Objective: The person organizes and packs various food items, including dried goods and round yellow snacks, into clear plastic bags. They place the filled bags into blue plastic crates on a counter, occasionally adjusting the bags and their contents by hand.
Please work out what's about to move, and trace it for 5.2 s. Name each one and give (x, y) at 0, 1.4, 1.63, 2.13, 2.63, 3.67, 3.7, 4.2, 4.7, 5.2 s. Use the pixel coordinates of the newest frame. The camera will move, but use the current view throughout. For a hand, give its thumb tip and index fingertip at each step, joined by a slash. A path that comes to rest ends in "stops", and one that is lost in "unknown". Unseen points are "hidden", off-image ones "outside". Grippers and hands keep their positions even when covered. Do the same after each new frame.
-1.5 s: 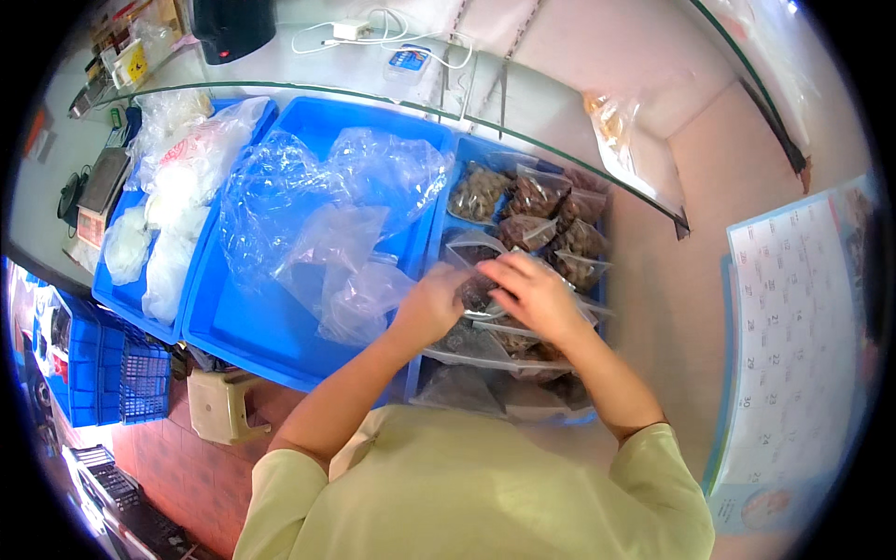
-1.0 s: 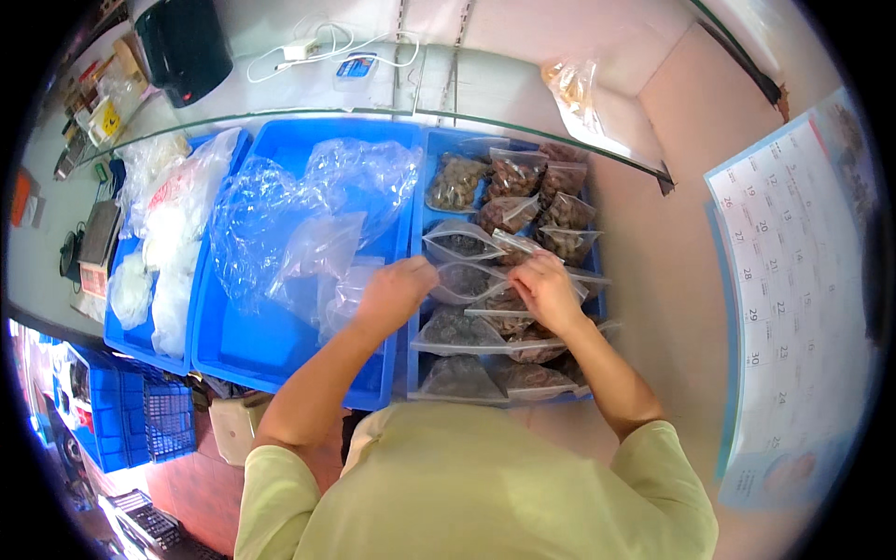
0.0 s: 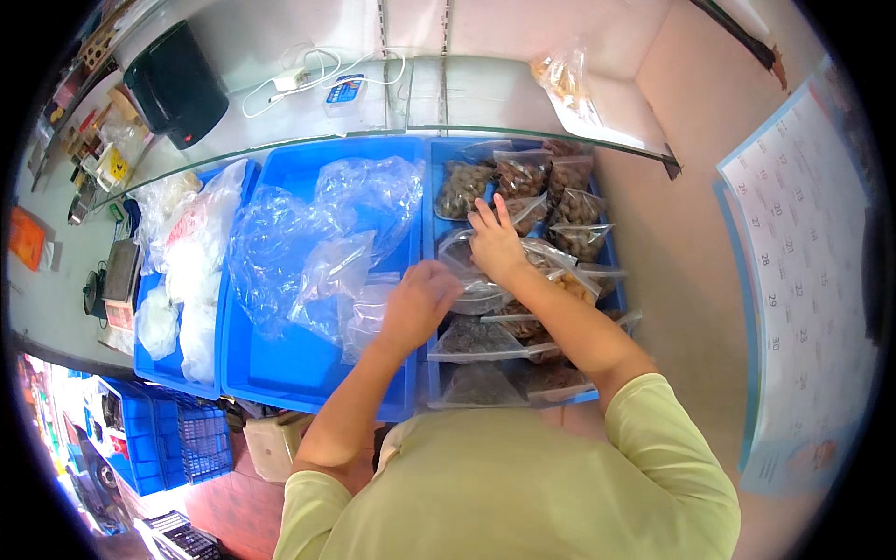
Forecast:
left hand: (456, 293)/(455, 284) (507, 296)/(506, 287) (508, 293)/(507, 290) (470, 301)/(469, 300) (384, 301)/(381, 294) (502, 254)/(504, 233) (501, 252)/(504, 234) (496, 245)/(497, 244) (431, 257)/(430, 256) (412, 292)/(405, 269)
right hand: (477, 248)/(482, 242) (521, 290)/(523, 289) (522, 289)/(525, 287) (524, 291)/(524, 288) (525, 272)/(528, 266) (519, 241)/(520, 239) (519, 241)/(520, 239) (520, 245)/(518, 243) (520, 247)/(518, 247) (475, 223)/(474, 225)

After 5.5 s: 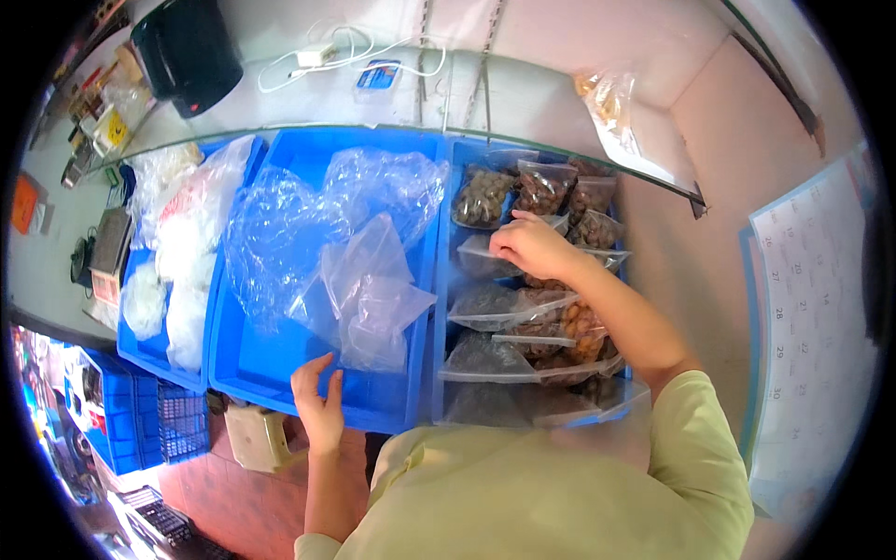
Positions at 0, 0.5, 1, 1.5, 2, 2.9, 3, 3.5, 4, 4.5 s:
zip bag of round yellow snacks: (582, 328) (582, 328) (578, 323) (640, 385) (621, 438) (623, 413) (627, 413) (582, 238) (475, 187) (475, 187)
zip bag of greenish-brown dried fruit: (482, 197) (482, 197) (482, 197) (482, 197) (482, 197) (476, 196) (480, 194) (488, 207) (497, 223) (496, 226)
zip bag of brown dried plums: (533, 227) (533, 227) (533, 227) (533, 227) (533, 223) (552, 232) stops
left hand: (337, 374)/(328, 358) (405, 403)/(403, 386) (487, 387)/(498, 369) (471, 297)/(466, 281) (529, 242)/(523, 211) (450, 226)/(447, 224) (459, 219)/(456, 216) (474, 244)/(478, 237) (464, 251)/(466, 242) (464, 254)/(465, 237)
right hand: (497, 252)/(498, 251) (644, 321)/(651, 302) (586, 309)/(594, 305) (681, 386)/(681, 377) (660, 450)/(655, 447) (666, 417)/(664, 412) (669, 417)/(667, 412) (622, 221)/(611, 213) (514, 165)/(509, 169) (562, 203)/(561, 201)

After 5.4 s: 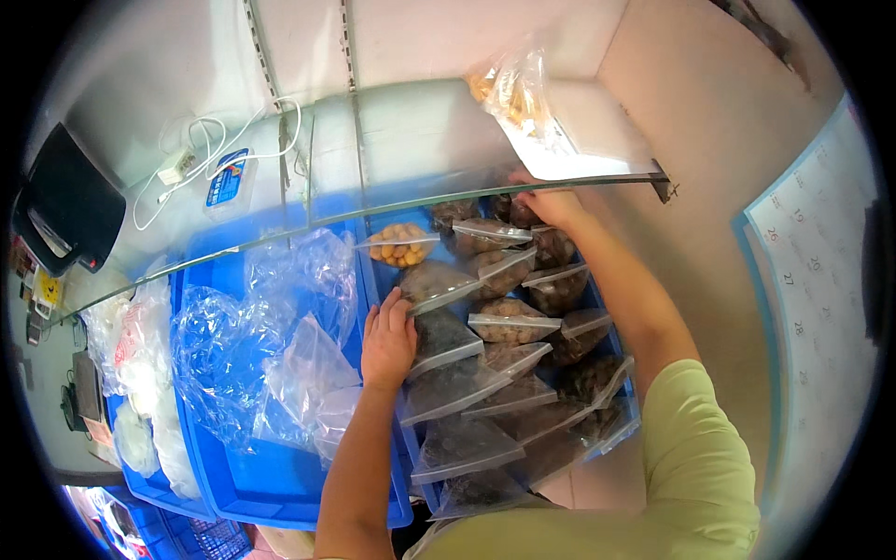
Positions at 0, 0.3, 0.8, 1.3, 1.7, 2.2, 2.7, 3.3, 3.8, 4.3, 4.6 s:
zip bag of brown dried plums: (501, 270) (501, 270) (501, 270) (501, 270) (501, 270) (501, 270) (501, 270) (496, 269) (492, 267) (403, 378) (257, 491)
zip bag of brown dried plums: (486, 237) (476, 236) (486, 241) (486, 241) (486, 241) (486, 241) (486, 241) (476, 245) (478, 232) (507, 381) (332, 505)
large clear bag with a few brown plums: (451, 213) (451, 213) (448, 214) (477, 343) (364, 434) (327, 459) (315, 461) (289, 473) (286, 474) (223, 467) (227, 463)
left hand: (409, 320)/(404, 303) (405, 319)/(402, 301) (406, 320)/(405, 304) (390, 342)/(384, 317) (325, 489)/(339, 442) (312, 480)/(306, 470) (314, 476)/(316, 476) (245, 486)/(244, 489) (264, 506)/(257, 485) (187, 481)/(187, 468) (193, 471)/(192, 459)
right hand: (523, 193)/(517, 179) (491, 237)/(491, 227) (443, 171)/(444, 168) (478, 336)/(481, 336) (421, 439)/(418, 435) (333, 455)/(337, 456) (304, 467)/(313, 470) (489, 259)/(480, 249) (509, 236)/(511, 234) (466, 263)/(470, 265) (268, 434)/(278, 432)

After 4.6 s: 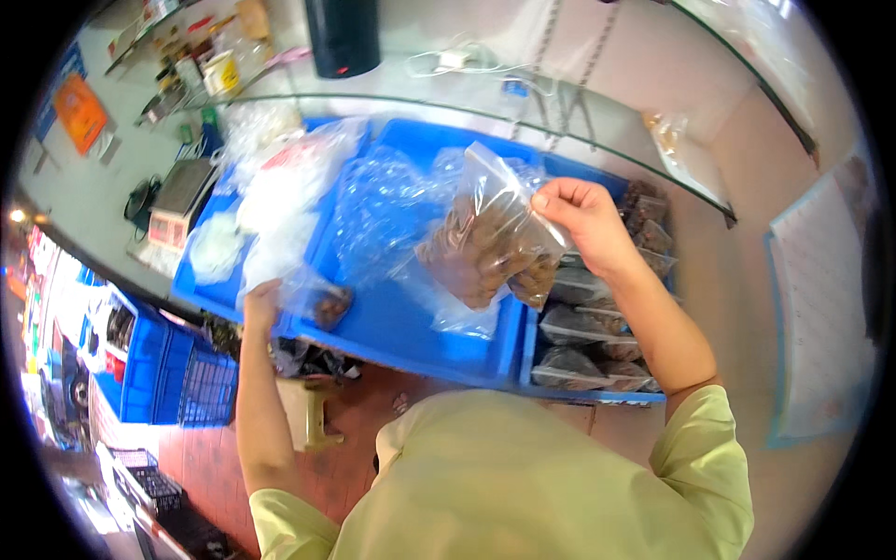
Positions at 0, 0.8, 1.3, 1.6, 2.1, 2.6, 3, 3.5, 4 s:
zip bag of brown dried plums: (472, 249) (407, 338) (407, 338) (407, 338) (407, 338) (407, 338) (407, 338) (414, 338) (404, 335)
zip bag of brown dried plums: (533, 274) (412, 304) (412, 304) (412, 304) (436, 315) (428, 309) stops
large clear bag with a few brown plums: (319, 300) (317, 306) (342, 304) stops
left hand: (275, 292)/(281, 283) (282, 483)/(302, 478) (321, 309)/(327, 279) (291, 307)/(294, 293) (429, 303)/(424, 314) (427, 315)/(427, 324) (428, 310)/(423, 317) (409, 325)/(404, 327) (391, 348)/(394, 343)
right hand: (534, 200)/(532, 208) (513, 306)/(513, 306) (407, 285)/(415, 279) (444, 296)/(450, 293) (446, 313)/(446, 312) (437, 316)/(439, 317) (437, 311)/(440, 312) (433, 353)/(432, 343) (420, 362)/(419, 352)

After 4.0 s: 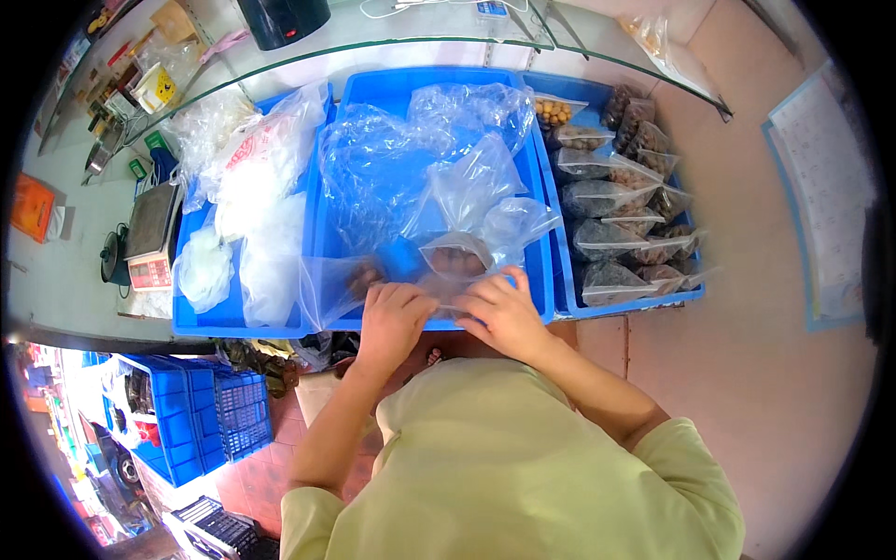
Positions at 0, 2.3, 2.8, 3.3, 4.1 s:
left hand: (431, 311)/(433, 305) (473, 320)/(463, 317) (465, 321)/(453, 317) (518, 233)/(505, 224) (683, 35)/(679, 23)

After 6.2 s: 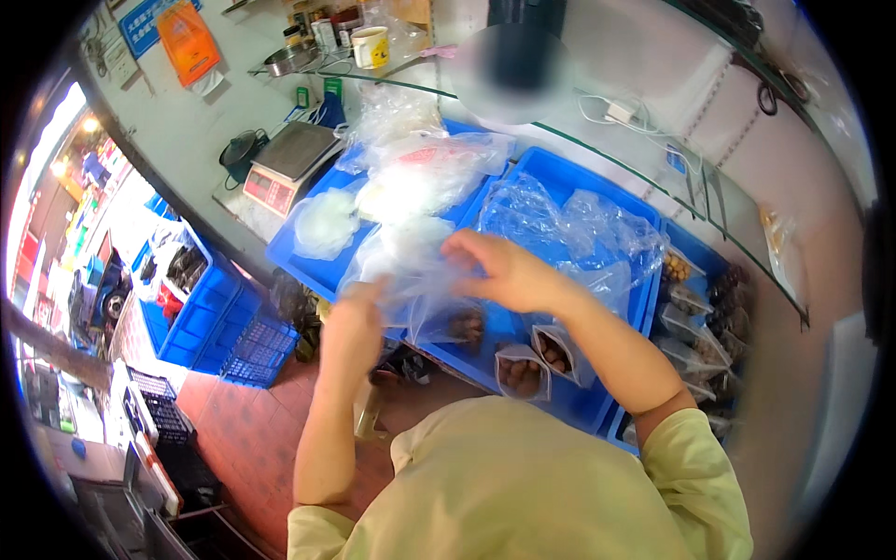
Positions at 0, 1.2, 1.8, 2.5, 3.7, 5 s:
large clear bag with a few brown plums: (456, 325) (601, 310) (624, 268) (556, 284) (542, 292) (592, 260)
small clear zip bag: (413, 291) (555, 221) (507, 282) (519, 312) stops
left hand: (370, 303)/(375, 280) (512, 216)/(505, 242) (478, 307)/(485, 287) (513, 330)/(525, 297) (502, 314)/(509, 306) (493, 317)/(497, 291)
right hand: (465, 277)/(462, 251) (631, 313)/(596, 290) (654, 278)/(636, 248) (557, 265)/(557, 238) (563, 254)/(561, 245) (631, 213)/(637, 201)

